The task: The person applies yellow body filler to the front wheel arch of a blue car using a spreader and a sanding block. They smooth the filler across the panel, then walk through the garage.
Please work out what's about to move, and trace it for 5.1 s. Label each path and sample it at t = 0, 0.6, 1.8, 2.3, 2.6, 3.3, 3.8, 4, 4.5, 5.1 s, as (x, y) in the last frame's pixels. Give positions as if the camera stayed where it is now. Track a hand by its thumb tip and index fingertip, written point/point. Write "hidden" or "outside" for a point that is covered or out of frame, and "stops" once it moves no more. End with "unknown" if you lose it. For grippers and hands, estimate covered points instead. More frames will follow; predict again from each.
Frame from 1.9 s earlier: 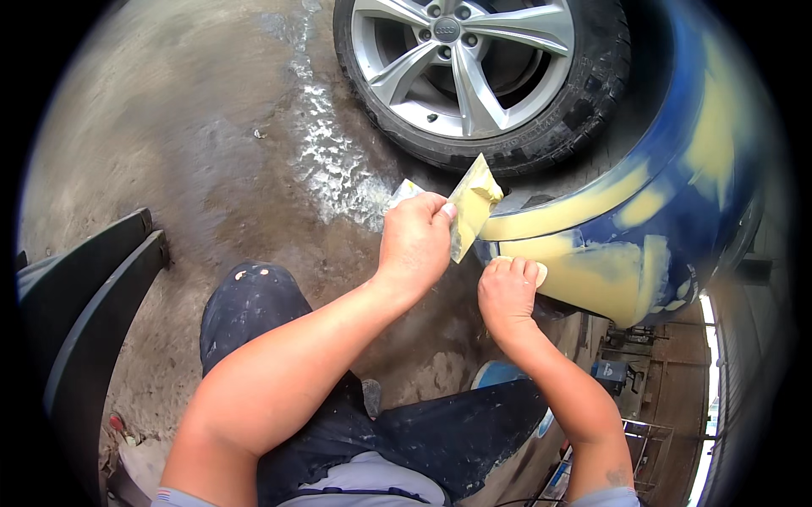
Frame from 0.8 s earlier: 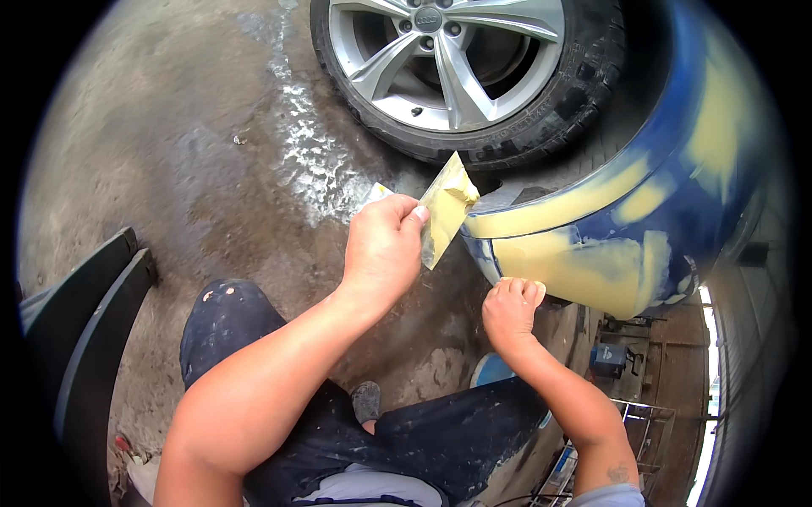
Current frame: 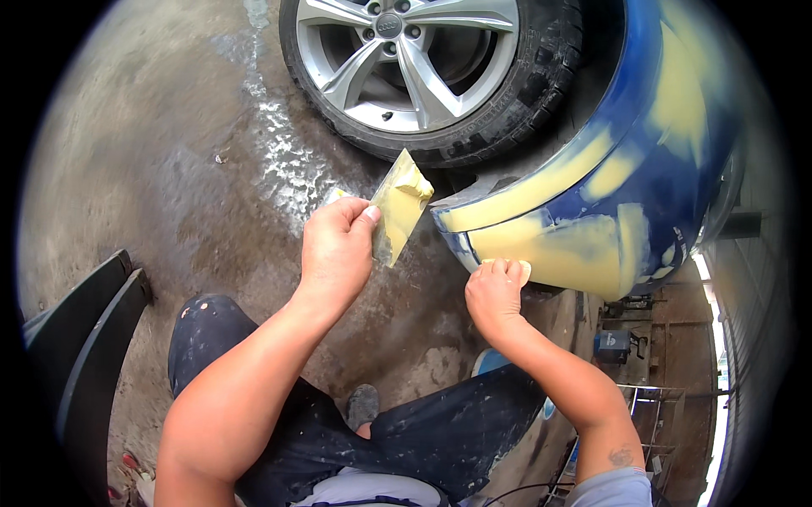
metal plate loaded with yellow filler: (400, 207) (404, 208) (393, 210) (383, 211) (378, 205) (385, 207) (375, 203) (384, 209) stops
orange-red rubber spreader: (507, 267) (515, 235) (523, 226) (537, 289) (538, 271) (517, 244) (526, 259) (583, 229) (506, 254) (560, 259)
left hand: (377, 212)/(379, 215) (375, 211)/(380, 216) (369, 210)/(371, 217) (357, 210)/(357, 217) (354, 208)/(356, 213) (359, 208)/(363, 216) (348, 206)/(352, 214) (355, 209)/(359, 217) stops
right hand: (485, 282)/(491, 275) (490, 256)/(497, 248) (500, 254)/(505, 249) (513, 301)/(519, 294) (515, 285)/(520, 278) (495, 246)/(498, 248) (519, 265)/(521, 260) (572, 238)/(572, 231) (494, 261)/(494, 263) (546, 269)/(547, 267)

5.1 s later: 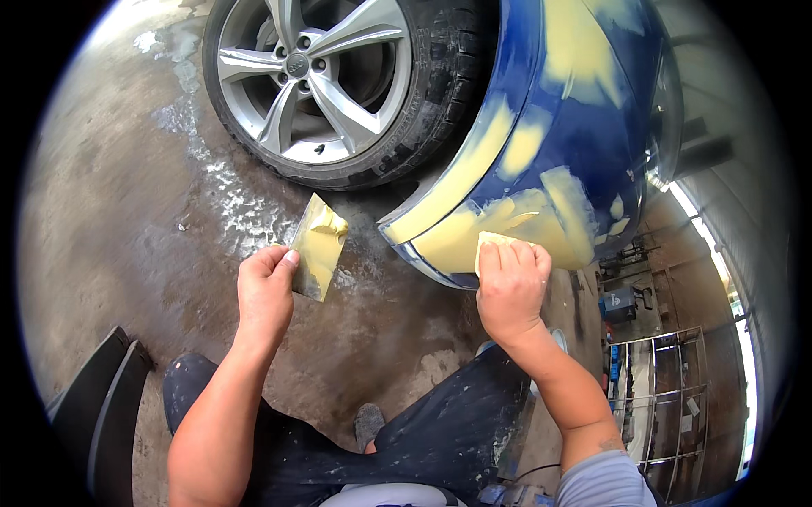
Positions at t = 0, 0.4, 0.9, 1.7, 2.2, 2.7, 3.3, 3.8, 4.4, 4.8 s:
metal plate loaded with yellow filler: (317, 246) (328, 251) (325, 256) (399, 318) (386, 332) (376, 397) (425, 402) (408, 413) (345, 326) (286, 242)
orange-red rubber spreader: (500, 247) (518, 208) (498, 259) (488, 310) (448, 348) (461, 373) (515, 367) (482, 383) (415, 346) (383, 308)
gray metal scraper blade: hidden hidden hidden hidden (407, 310) hidden hidden hidden (284, 342) (226, 244)
left hand: (293, 254)/(298, 259) (303, 256)/(307, 262) (304, 259)/(308, 266) (373, 316)/(380, 315) (367, 325)/(372, 325) (382, 360)/(385, 370) (425, 378)/(414, 372) (403, 419)/(401, 413) (323, 379)/(315, 362) (252, 275)/(252, 274)
right hand: (488, 260)/(488, 259) (507, 225)/(505, 223) (480, 271)/(479, 271) (492, 320)/(500, 291) (441, 357)/(451, 330) (477, 385)/(449, 339) (528, 375)/(502, 333) (488, 390)/(475, 351) (419, 342)/(411, 325) (384, 308)/(377, 278)

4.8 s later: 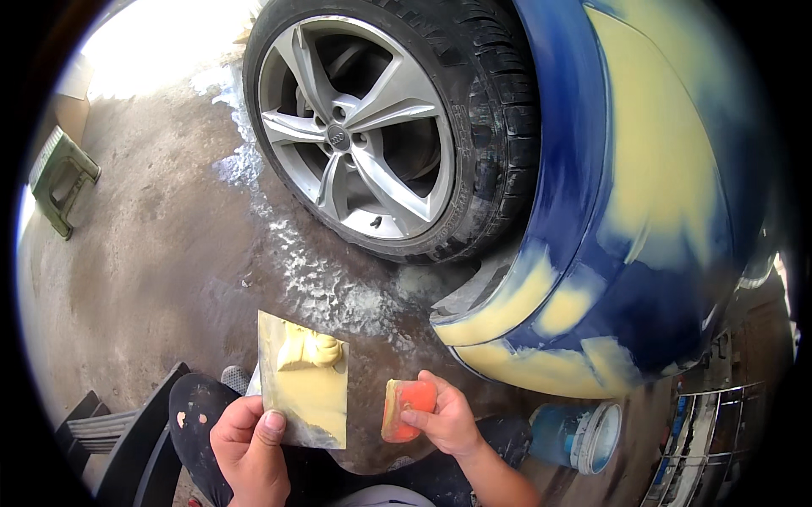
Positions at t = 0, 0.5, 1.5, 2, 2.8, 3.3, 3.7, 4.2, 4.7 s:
metal plate loaded with yellow filler: (304, 380) (276, 183) (180, 183) (140, 220) outside hidden hidden hidden hidden
orange-red rubber spreader: (409, 409) (582, 306) (307, 156) (160, 168) outside hidden hidden hidden hidden
gray metal scraper blade: (254, 382) (207, 313) (151, 168) (178, 73) outside hidden hidden hidden hidden
left hand: (273, 412)/(277, 402) (242, 204)/(256, 208) (149, 208)/(164, 208) (108, 230)/(119, 234) outside unknown
right hand: (408, 412)/(409, 379) (538, 323)/(634, 254) (320, 125)/(342, 100) (163, 152)/(168, 160) outside unknown

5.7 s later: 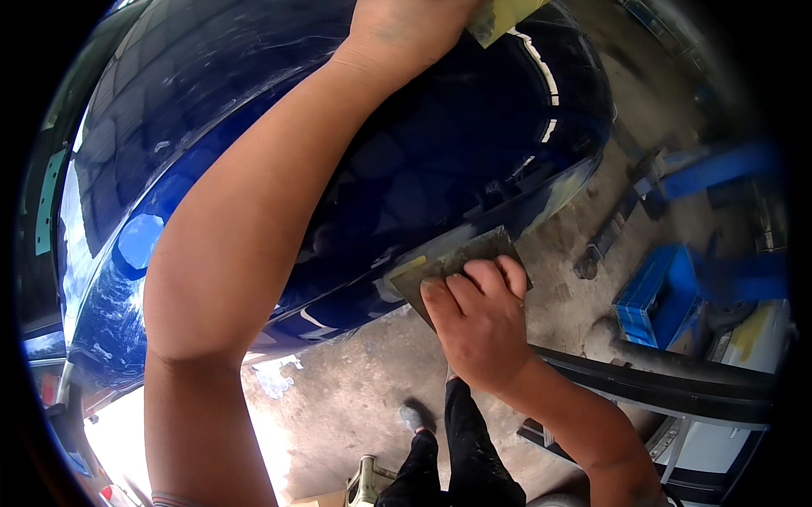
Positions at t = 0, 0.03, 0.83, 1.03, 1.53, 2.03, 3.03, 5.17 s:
metal plate loaded with yellow filler: (504, 15) (503, 17) (501, 36) (574, 62) (611, 195) (538, 63) (531, 69) (495, 50)
orange-red rubber spreader: hidden hidden hidden (527, 12) (587, 142) (509, 13) (517, 27) hidden
gray metal scraper blade: (457, 271) (459, 264) (471, 284) (529, 283) (601, 228) (573, 216) (531, 240) (570, 188)
left hand: outside outside outside (548, 60)/(540, 60) (577, 199)/(580, 199) (504, 68)/(504, 50) (500, 69)/(508, 54) (473, 55)/(468, 46)
right hand: (434, 307)/(427, 290) (434, 301)/(428, 283) (451, 314)/(444, 300) (517, 308)/(519, 292) (583, 249)/(609, 227) (561, 232)/(559, 218) (514, 259)/(516, 255) (561, 204)/(561, 196)

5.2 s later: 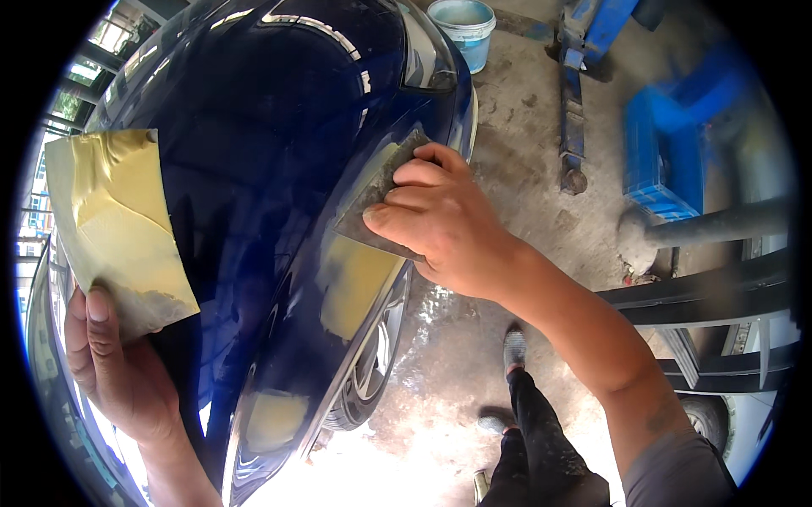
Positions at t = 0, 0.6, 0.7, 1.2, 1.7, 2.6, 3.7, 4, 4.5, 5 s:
metal plate loaded with yellow filler: (121, 231) (117, 244) (120, 241) (117, 254) (119, 253) (189, 302) (191, 301) (207, 324) (256, 345) (244, 333)
orange-red rubber spreader: hidden hidden hidden hidden hidden (132, 224) (163, 201) (167, 225) (201, 246) (199, 237)
gray metal scraper blade: (387, 196) (400, 180) (396, 192) (419, 178) (418, 256) (445, 269) (397, 229) (411, 299) (462, 142) (366, 306)
left hand: (94, 313)/(101, 279) (91, 318)/(100, 287) (94, 316)/(103, 281) (93, 325)/(99, 290) (94, 322)/(101, 290) (156, 359)/(148, 320) (162, 373)/(157, 329) (171, 377)/(169, 334) (200, 390)/(195, 352) (194, 392)/(187, 344)
right hand: (391, 228)/(376, 224) (409, 223)/(391, 209) (415, 233)/(389, 215) (427, 213)/(412, 194) (424, 277)/(411, 263) (442, 297)/(427, 276) (402, 262)/(382, 248) (414, 329)/(395, 321) (471, 168)/(454, 130) (367, 329)/(350, 295)

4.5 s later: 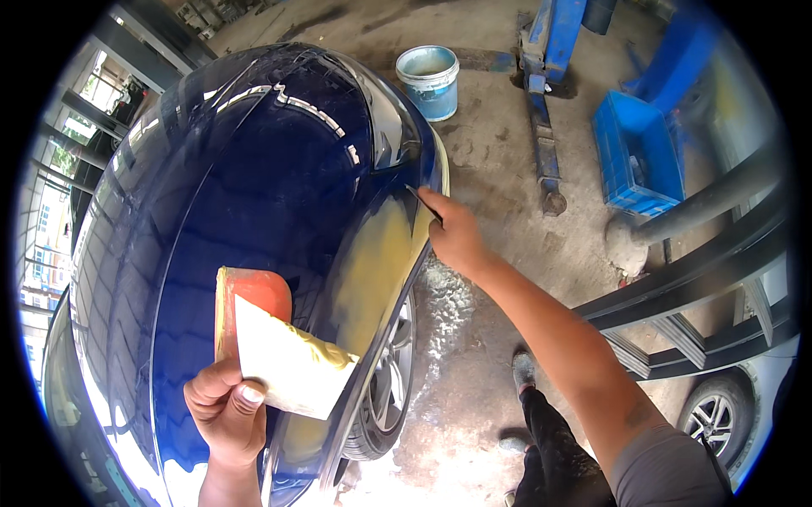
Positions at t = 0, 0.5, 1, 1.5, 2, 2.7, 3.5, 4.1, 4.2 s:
metal plate loaded with yellow filler: (292, 361) (284, 353) (341, 395) (327, 372) (280, 370) outside outside outside outside
orange-red rubber spreader: (251, 302) (250, 296) (293, 337) (275, 314) (236, 325) outside (484, 506) outside outside
gray metal scraper blade: (424, 203) (366, 339) (465, 357) (431, 399) (499, 309) hidden hidden outside outside
left hand: (254, 393)/(250, 369) (251, 393)/(246, 362) (291, 407)/(287, 395) (293, 385)/(304, 377) (263, 382)/(282, 377) outside outside outside outside
right hand: (434, 222)/(416, 194) (370, 357)/(353, 331) (452, 394)/(427, 323) (451, 401)/(431, 362) (536, 347)/(520, 288) outside/(436, 477) outside/(479, 489) outside outside

